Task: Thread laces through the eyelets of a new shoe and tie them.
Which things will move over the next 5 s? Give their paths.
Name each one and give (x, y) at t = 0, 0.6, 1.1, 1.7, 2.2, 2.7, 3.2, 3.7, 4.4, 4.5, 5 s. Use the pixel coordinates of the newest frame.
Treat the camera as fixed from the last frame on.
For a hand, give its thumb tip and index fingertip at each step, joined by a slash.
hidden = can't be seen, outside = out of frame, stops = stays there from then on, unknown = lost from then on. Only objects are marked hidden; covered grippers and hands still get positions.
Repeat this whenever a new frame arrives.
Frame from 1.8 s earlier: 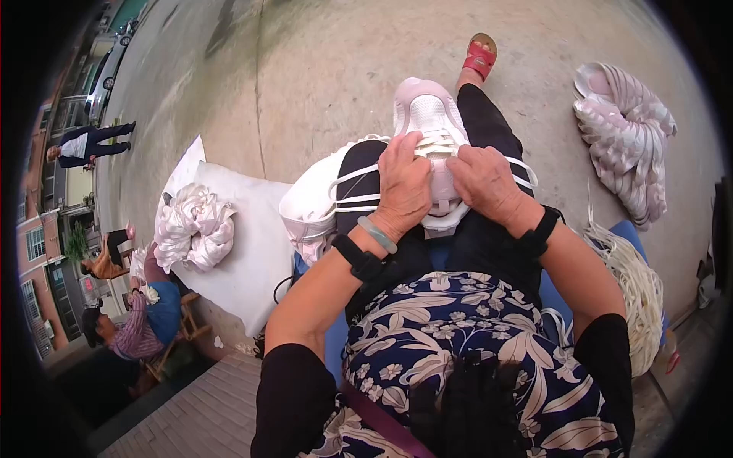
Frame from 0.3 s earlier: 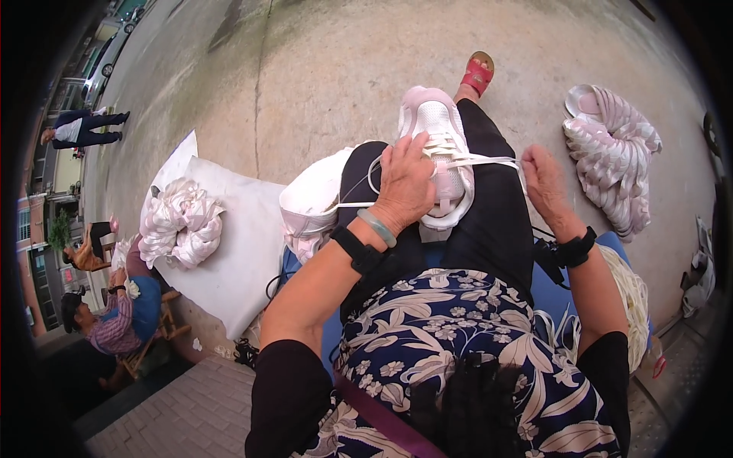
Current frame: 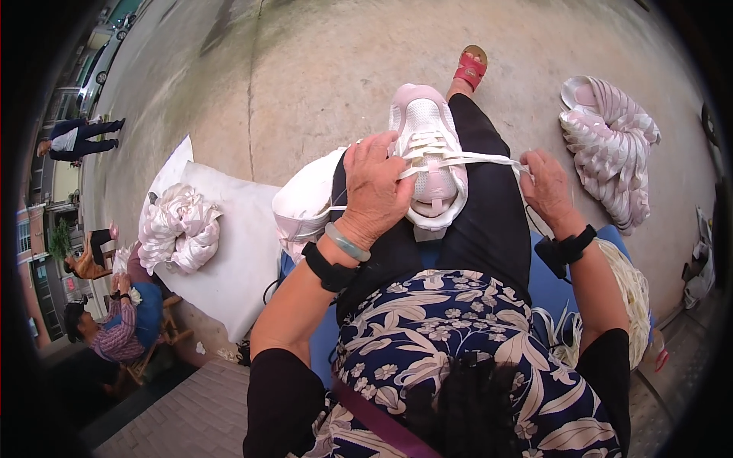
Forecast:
pink and white sneaker upper: (428, 155) (430, 154) (425, 138) (424, 150) (424, 150) (427, 151) stops
white flat shoelace: (441, 155) (446, 156) (467, 154) (443, 156) (434, 158) (437, 155) (429, 146) (430, 146) (428, 146) (427, 147) (430, 158)
left hand: (410, 176)/(400, 172) (422, 168)/(416, 159) (459, 164)/(461, 145) (531, 198)/(527, 195) (579, 207)/(577, 202) (448, 198)/(450, 192) (418, 185)/(421, 171) (412, 181)/(421, 166) (418, 175)/(423, 160) (422, 174)/(421, 161) (382, 165)/(379, 161)
right hand: (527, 173)/(526, 163) (532, 176)/(533, 176) (604, 138)/(602, 131) (596, 134)/(586, 123) (643, 46)/(626, 31) (471, 171)/(472, 165) (456, 183)/(456, 175) (450, 173)/(451, 167) (445, 171)/(445, 163) (442, 173)/(440, 164) (458, 173)/(459, 166)

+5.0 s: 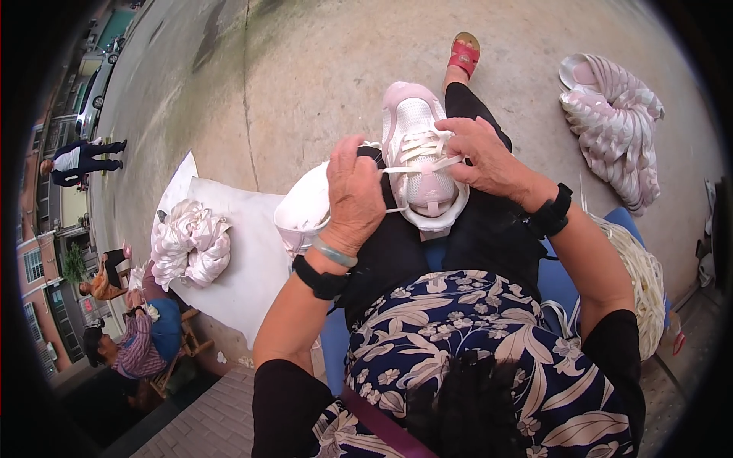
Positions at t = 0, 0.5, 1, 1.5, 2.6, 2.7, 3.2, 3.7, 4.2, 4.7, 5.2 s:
left hand: (375, 171)/(371, 167) (341, 189)/(332, 167) (319, 179)/(320, 178) (312, 210)/(311, 210) (230, 235)/(228, 241) (251, 227)/(255, 239) (397, 170)/(399, 184) (384, 161)/(388, 172) (396, 169)/(397, 172) (397, 164)/(397, 163) (400, 163)/(398, 161)
right hand: (455, 171)/(455, 163) (456, 153)/(454, 143) (460, 158)/(463, 154) (477, 170)/(481, 165) (637, 148)/(635, 146) (608, 156)/(605, 168) (467, 160)/(462, 167) (470, 155)/(467, 154) (465, 158)/(465, 157) (463, 172)/(474, 167) (433, 187)/(427, 189)

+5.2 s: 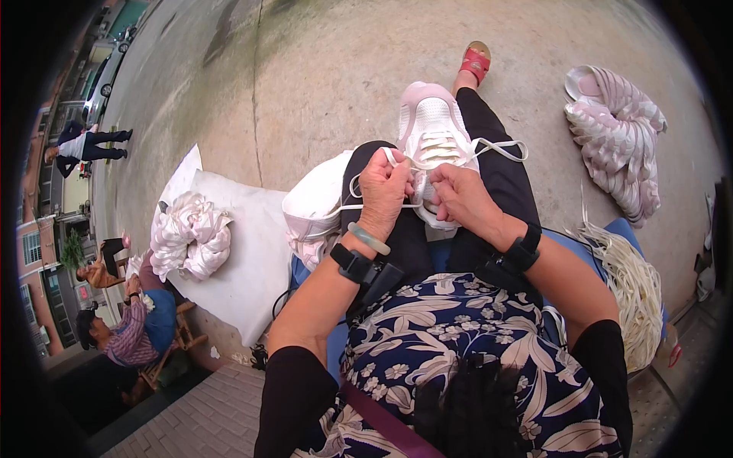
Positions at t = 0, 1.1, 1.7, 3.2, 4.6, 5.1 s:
pink and white sneaker upper: (438, 152) (431, 143) (432, 145) (423, 147) stops
white flat shoelace: (439, 151) (431, 135) (436, 142) (426, 141) (427, 157) (426, 155)
left hand: (408, 161)/(406, 160) (412, 147)/(404, 145) (396, 141)/(401, 148) (438, 164)/(441, 159) (327, 222)/(322, 218) (395, 158)/(394, 153)
right hand: (439, 186)/(433, 189) (427, 161)/(422, 164) (437, 187)/(439, 183) (452, 177)/(453, 152) (455, 178)/(457, 157) (463, 148)/(464, 147)

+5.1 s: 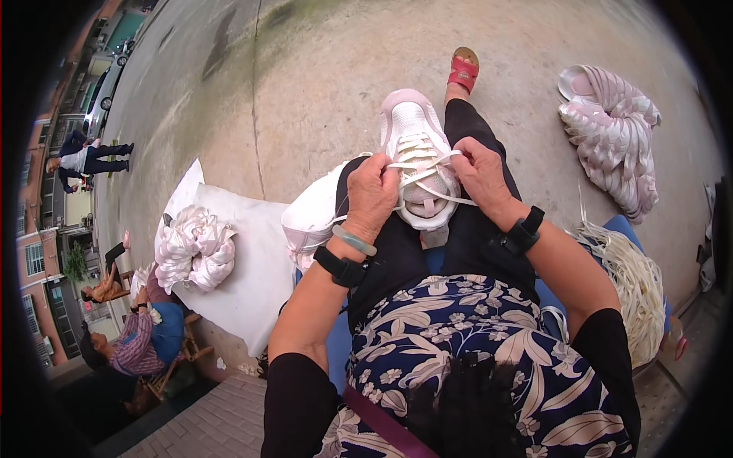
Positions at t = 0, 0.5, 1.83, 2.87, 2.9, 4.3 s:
left hand: (389, 169)/(389, 164) (387, 187)/(378, 173) (357, 202)/(358, 199) (445, 186)/(441, 189) (445, 186)/(441, 189) (444, 189)/(448, 185)
right hand: (455, 156)/(455, 154) (460, 188)/(465, 180) (556, 178)/(556, 175) (461, 165)/(462, 172) stops

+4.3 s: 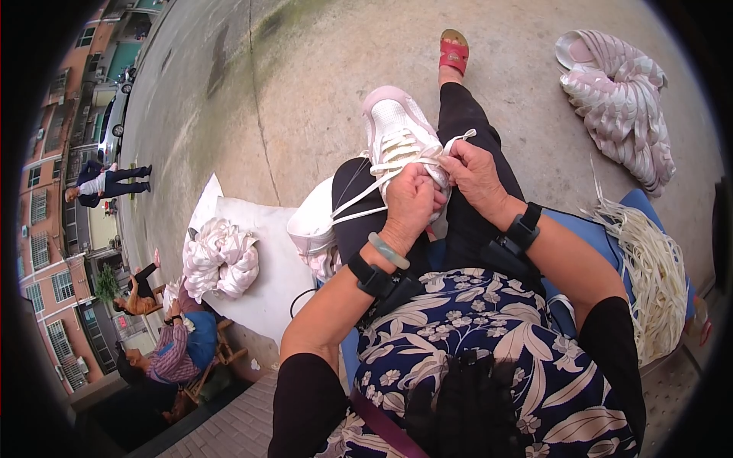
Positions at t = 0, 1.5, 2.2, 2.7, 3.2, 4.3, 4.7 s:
pink and white sneaker upper: (404, 151) (420, 150) (421, 152) (402, 147) (396, 154) (409, 153) (401, 155)
white flat shoelace: (404, 155) (424, 153) (426, 157) (405, 149) (398, 160) (413, 157) (402, 164)
left hand: (431, 181)/(435, 176) (445, 168)/(453, 171) (440, 174)/(441, 178) (438, 160)/(436, 156) (381, 213)/(380, 217) (373, 193)/(374, 187) (303, 223)/(303, 224)
right hand: (442, 160)/(449, 165) (464, 147)/(468, 153) (474, 158)/(472, 161) (458, 150)/(452, 152) (461, 145)/(460, 143) (464, 157)/(469, 159) (426, 197)/(427, 194)

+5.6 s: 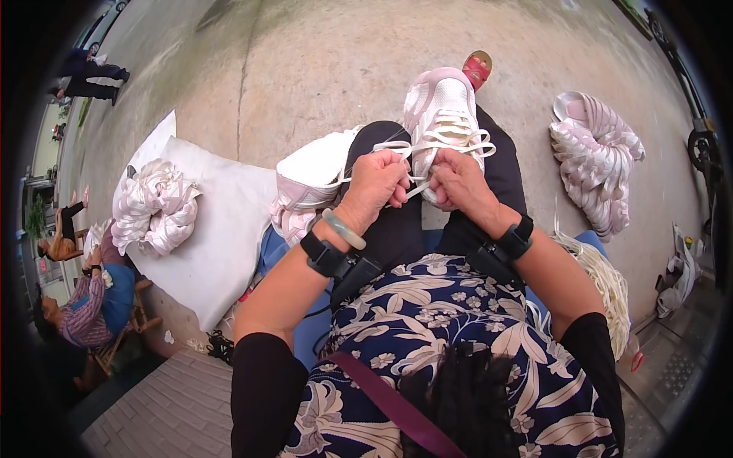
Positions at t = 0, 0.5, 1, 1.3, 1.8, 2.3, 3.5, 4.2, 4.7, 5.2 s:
pink and white sneaker upper: (313, 171) (313, 171) (313, 171) (313, 171) (313, 171) (313, 171) (313, 171) (303, 144) (339, 124) (366, 143)
left hand: (408, 164)/(408, 172) (416, 141)/(419, 142) (413, 145)/(414, 133) (412, 147)/(412, 135) (412, 150)/(412, 138) (399, 142)/(399, 137) (266, 160)/(262, 158) (252, 155)/(250, 155) (293, 165)/(296, 167) (371, 221)/(352, 195)
right hand: (438, 172)/(427, 168) (436, 171)/(428, 168) (435, 166)/(426, 161) (434, 160)/(424, 159) (433, 159)/(423, 157) (439, 165)/(435, 172) (496, 142)/(497, 151) (468, 177)/(477, 163) stops

